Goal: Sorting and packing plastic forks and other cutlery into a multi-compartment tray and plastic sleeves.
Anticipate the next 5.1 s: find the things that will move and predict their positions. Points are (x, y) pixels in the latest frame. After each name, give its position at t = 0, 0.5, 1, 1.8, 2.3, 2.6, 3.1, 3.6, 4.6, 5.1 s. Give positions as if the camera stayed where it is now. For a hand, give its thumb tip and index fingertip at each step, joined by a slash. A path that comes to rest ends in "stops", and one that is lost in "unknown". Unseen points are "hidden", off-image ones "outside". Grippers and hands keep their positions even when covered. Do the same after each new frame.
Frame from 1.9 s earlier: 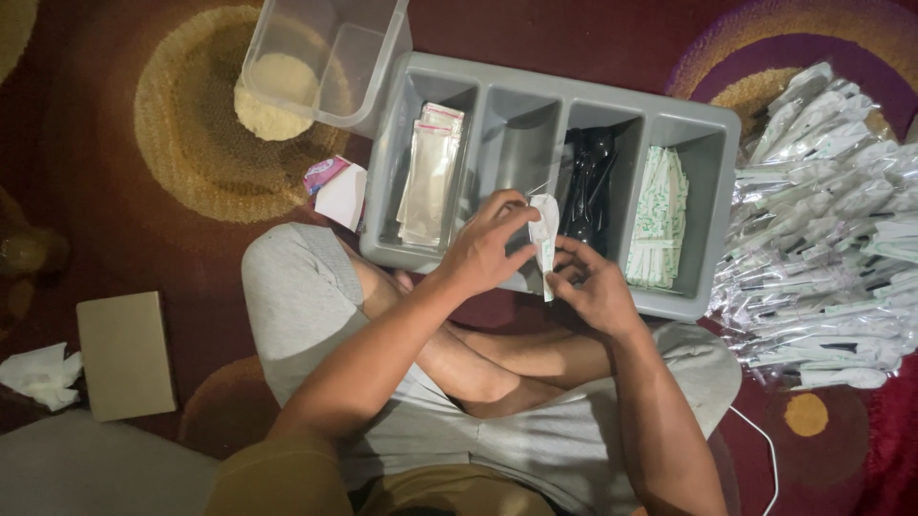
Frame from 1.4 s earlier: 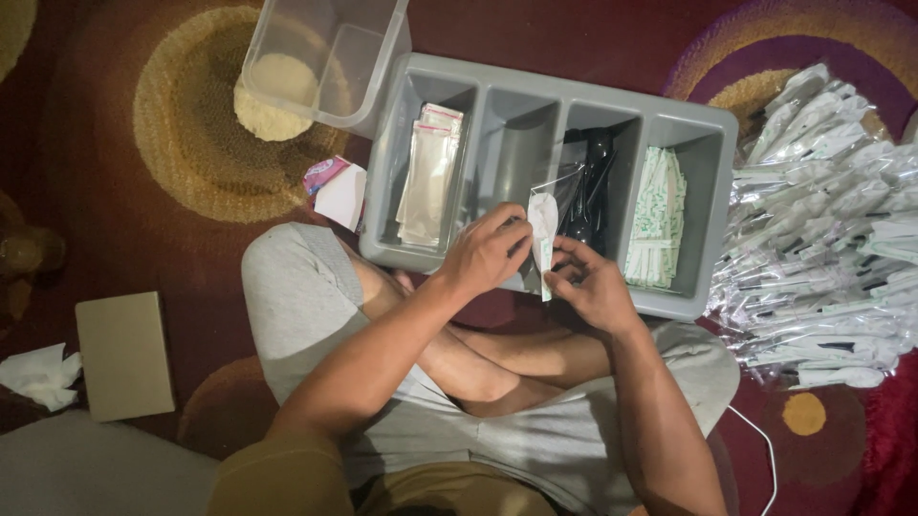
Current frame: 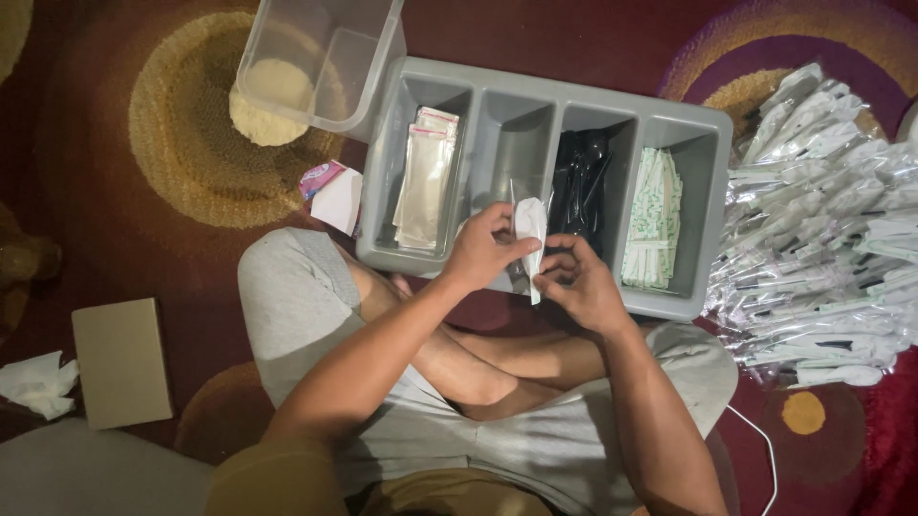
napkin-wrapped cutlery in clear sleeve: (531, 238) (527, 229) (514, 207) (512, 205) (516, 202) (525, 201) (539, 221) (568, 255) (626, 203) outside
left hand: (539, 244)/(520, 219) (538, 251)/(524, 228) (528, 227)/(512, 207) (524, 222)/(515, 211) (530, 234)/(524, 224) (541, 243)/(533, 240) (539, 260)/(537, 256) (540, 298)/(540, 283) (541, 249)/(538, 246) (542, 259)/(544, 249)
right hand: (537, 283)/(548, 242) (540, 270)/(572, 220) (533, 270)/(557, 238) (536, 281)/(545, 246) (531, 281)/(554, 232) (531, 274)/(557, 230) (560, 285)/(561, 228) (594, 238)/(594, 212) (618, 245)/(628, 214) (908, 289)/outside

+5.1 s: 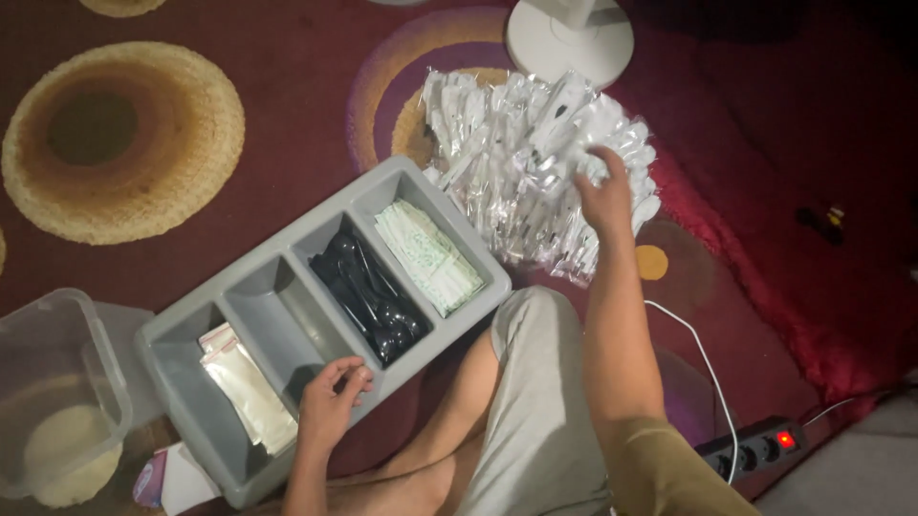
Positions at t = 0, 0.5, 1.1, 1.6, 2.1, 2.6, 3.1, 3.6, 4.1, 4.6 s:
left hand: (363, 376)/(363, 365) (367, 373)/(364, 363) (333, 376)/(329, 369) (142, 479)/(126, 478) (147, 475)/(140, 472) (213, 395)/(213, 393) (211, 404)/(215, 411) (219, 405)/(222, 413) (236, 406)/(228, 415) (234, 394)/(224, 390)
right hand: (579, 180)/(588, 150) (465, 317)/(462, 293) (402, 332)/(399, 331) (389, 341)/(390, 338) (378, 344)/(377, 341) (376, 346)/(379, 342) (370, 351)/(374, 347) (371, 354)/(373, 348) (375, 358)/(376, 354) (372, 364)/(373, 358)

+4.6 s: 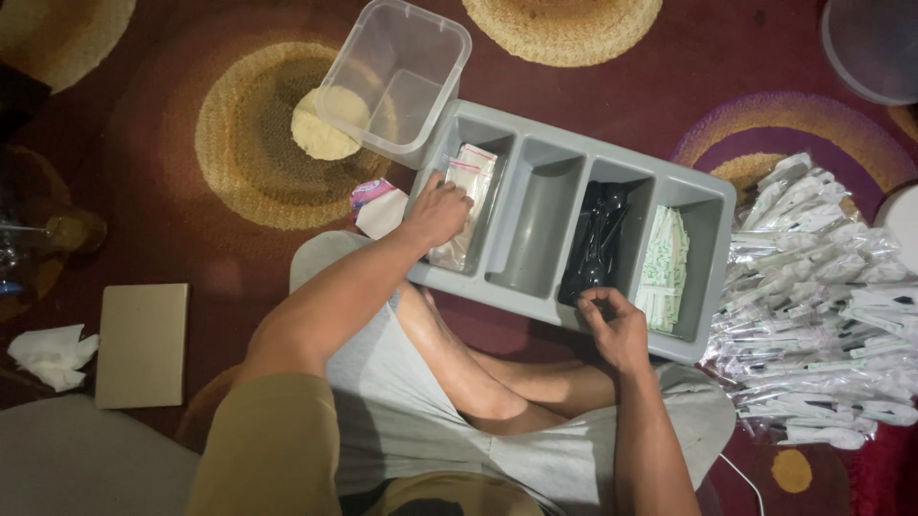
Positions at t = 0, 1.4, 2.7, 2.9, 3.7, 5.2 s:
empty clear plastic sleeve: hidden (458, 206) (461, 202) (472, 216) (593, 295) (695, 322)
left hand: (464, 218)/(462, 209) (465, 208)/(462, 207) (450, 178)/(461, 173) (487, 214)/(500, 193) (535, 299)/(548, 286) (579, 283)/(585, 276)
right hand: (583, 305)/(585, 302) (580, 306)/(583, 301) (580, 309)/(580, 302) (588, 304)/(587, 296) (610, 307)/(627, 284) (706, 319)/(734, 306)

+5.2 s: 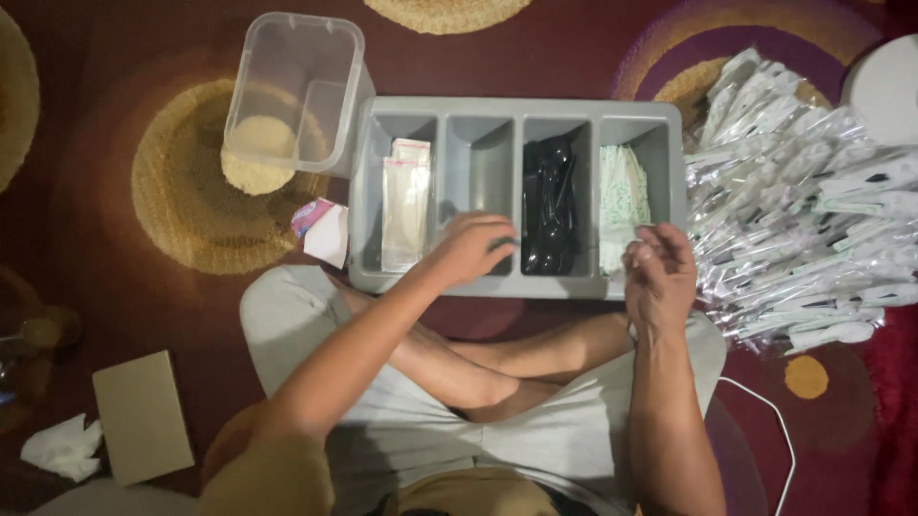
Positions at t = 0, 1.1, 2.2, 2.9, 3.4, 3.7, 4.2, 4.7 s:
empty clear plastic sleeve: (631, 254) (658, 227) (583, 223) (381, 199) (386, 208) stops
pink and purple tissue pack: (321, 229) (321, 229) (321, 229) (321, 229) (321, 229) (321, 229) (321, 229) (317, 207)
left hand: (512, 244)/(518, 235) (577, 212)/(572, 212) (473, 232)/(482, 220) (514, 255)/(513, 239) (524, 268)/(528, 247) (530, 275)/(535, 245) (431, 246)/(420, 247) (313, 236)/(314, 233)
right hand: (640, 248)/(664, 228) (673, 233)/(693, 224) (579, 240)/(583, 212) (377, 216)/(360, 166) (379, 250)/(375, 221) (389, 260)/(371, 222) (600, 235)/(606, 221) (588, 243)/(590, 230)

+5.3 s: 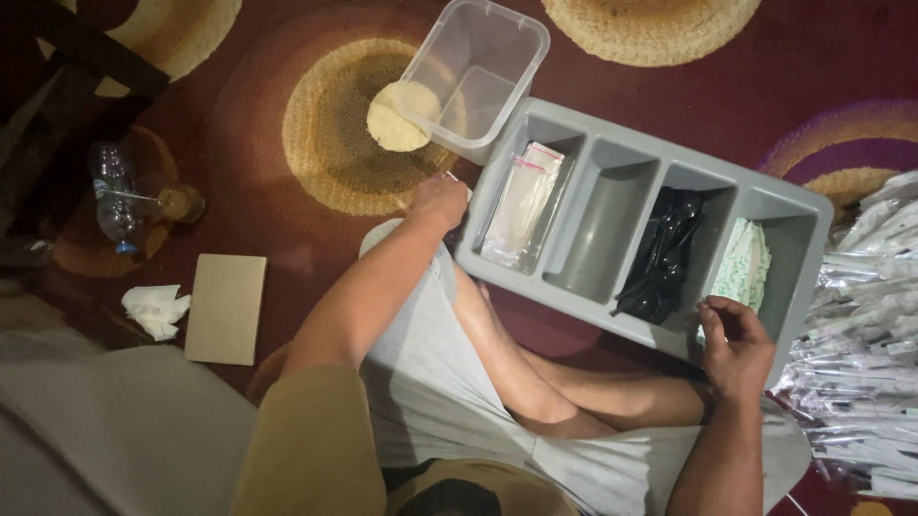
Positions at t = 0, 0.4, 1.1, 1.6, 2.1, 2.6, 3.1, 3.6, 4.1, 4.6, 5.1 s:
black plastic fork: hidden hidden hidden hidden hidden hidden hidden hidden (647, 253) (666, 290) (650, 298)
white paper napkin: hidden (474, 181) (680, 315) (749, 309) (889, 340) (843, 342) (814, 330) (809, 325) (790, 306) (721, 286) (662, 287)
left hand: (452, 201)/(451, 203) (456, 202)/(457, 197) (684, 281)/(683, 279) (804, 313)/(808, 311) (756, 285)/(770, 277) (608, 226)/(617, 215) (773, 342)/(808, 317) (734, 291)/(733, 289) (654, 278)/(643, 272) (646, 303)/(637, 287) (641, 313)/(627, 287)
right hand: (706, 314)/(713, 303) (705, 319)/(708, 306) (670, 321)/(673, 325) (765, 325)/(738, 333) (877, 353)/(887, 347) outside/(886, 347) (899, 373)/(854, 327) (874, 358)/(837, 319) (856, 338)/(824, 302) (768, 308)/(729, 275) (666, 301)/(676, 286)

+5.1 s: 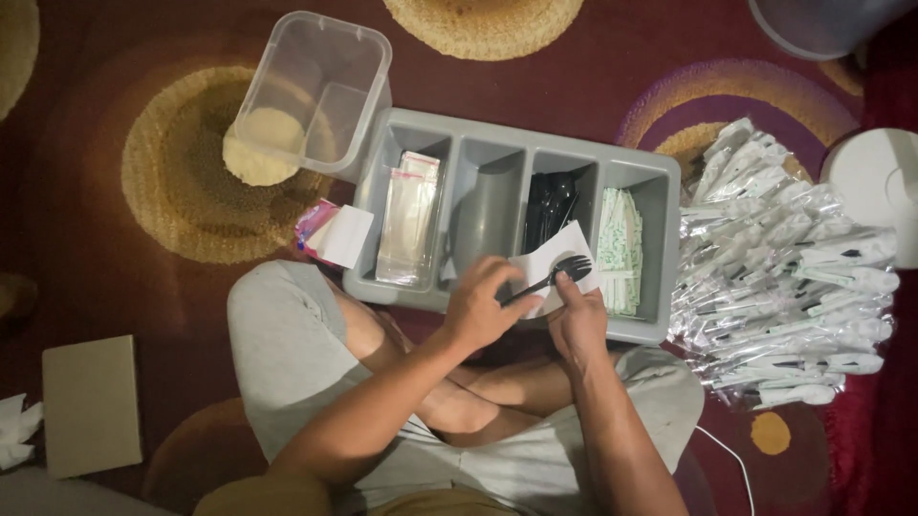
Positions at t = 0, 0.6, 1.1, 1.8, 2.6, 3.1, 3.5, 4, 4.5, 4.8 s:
black plastic fork: (546, 281) (551, 291) (551, 294) (541, 299) (531, 293) (535, 291) (530, 296) (527, 297) stops
white paper napkin: (554, 268) (555, 278) (563, 282) (553, 286) (545, 272) (547, 268) (531, 277) (531, 276) (528, 280) (524, 285)
left hand: (538, 300)/(521, 278) (543, 321)/(528, 286) (543, 314)/(516, 315) (546, 309)/(521, 314) (543, 294)/(521, 301) (539, 303)/(518, 297) (508, 259)/(499, 254) (517, 265)/(521, 264) (517, 270)/(518, 262) (517, 273)/(516, 262)
right hand: (563, 278)/(569, 262) (561, 282)/(565, 271) (598, 267)/(589, 261) (578, 280)/(572, 263) (566, 292)/(554, 260) (539, 299)/(544, 266) (525, 308)/(529, 281) (523, 314)/(523, 290) (521, 311)/(547, 262) (517, 313)/(550, 249)

